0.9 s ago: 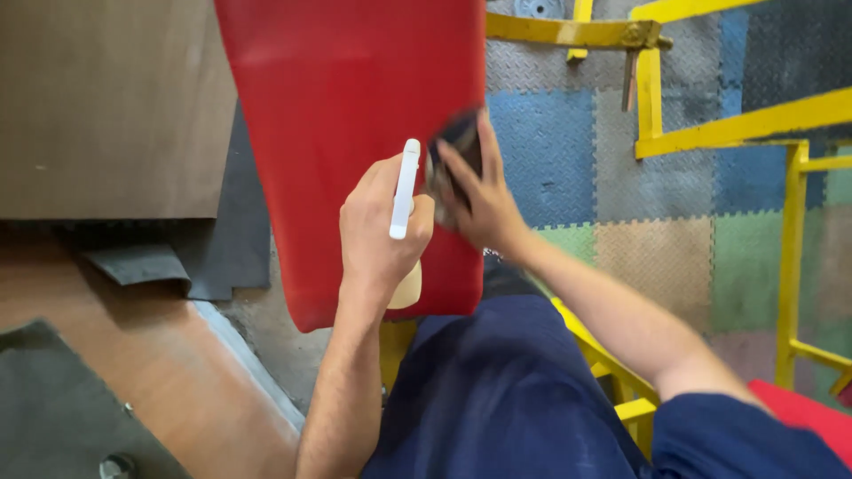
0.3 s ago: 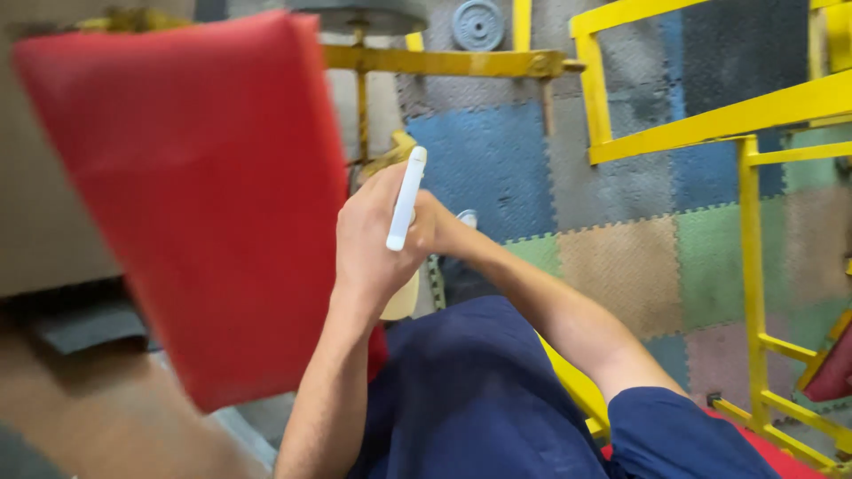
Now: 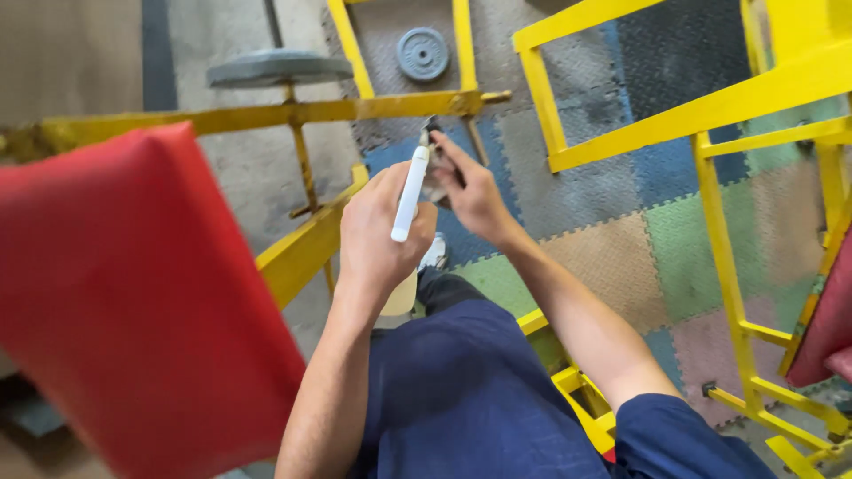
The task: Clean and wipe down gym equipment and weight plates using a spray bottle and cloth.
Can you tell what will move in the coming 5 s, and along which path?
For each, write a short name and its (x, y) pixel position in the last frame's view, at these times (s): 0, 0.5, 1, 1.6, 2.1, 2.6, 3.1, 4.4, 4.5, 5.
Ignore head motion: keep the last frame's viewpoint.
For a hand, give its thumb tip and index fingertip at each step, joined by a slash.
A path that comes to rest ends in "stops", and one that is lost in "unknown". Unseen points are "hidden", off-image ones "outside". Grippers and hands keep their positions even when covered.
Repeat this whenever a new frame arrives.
spray bottle with white trigger head: (405, 233) (519, 170) (606, 165) (754, 221) outside outside outside outside outside outside
dark gray cleaning cloth: (438, 166) (575, 108) (643, 175) (773, 241) outside outside outside outside outside outside
left hand: (416, 205)/(421, 181) (540, 148)/(547, 127) (633, 156)/(652, 141) (782, 226)/(798, 216) outside outside outside outside outside outside
right hand: (432, 177)/(431, 143) (578, 117)/(597, 83) (642, 179)/(666, 159) (784, 245)/(805, 237) outside outside outside outside outside outside

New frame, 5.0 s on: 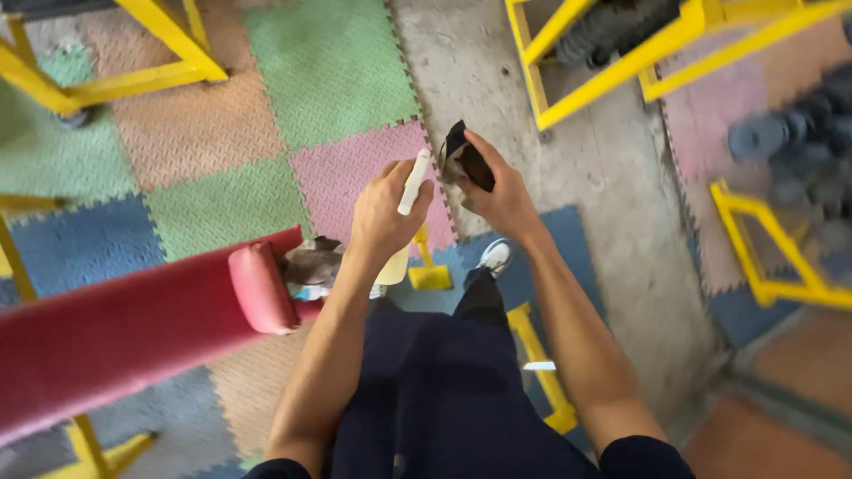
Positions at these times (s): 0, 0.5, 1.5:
spray bottle with white trigger head: (403, 216) (543, 137) outside
dark gray cleaning cloth: (463, 160) (569, 73) outside
left hand: (429, 185)/(420, 172) (552, 95)/(536, 96) outside
right hand: (461, 183)/(470, 131) (569, 91)/(563, 43) outside

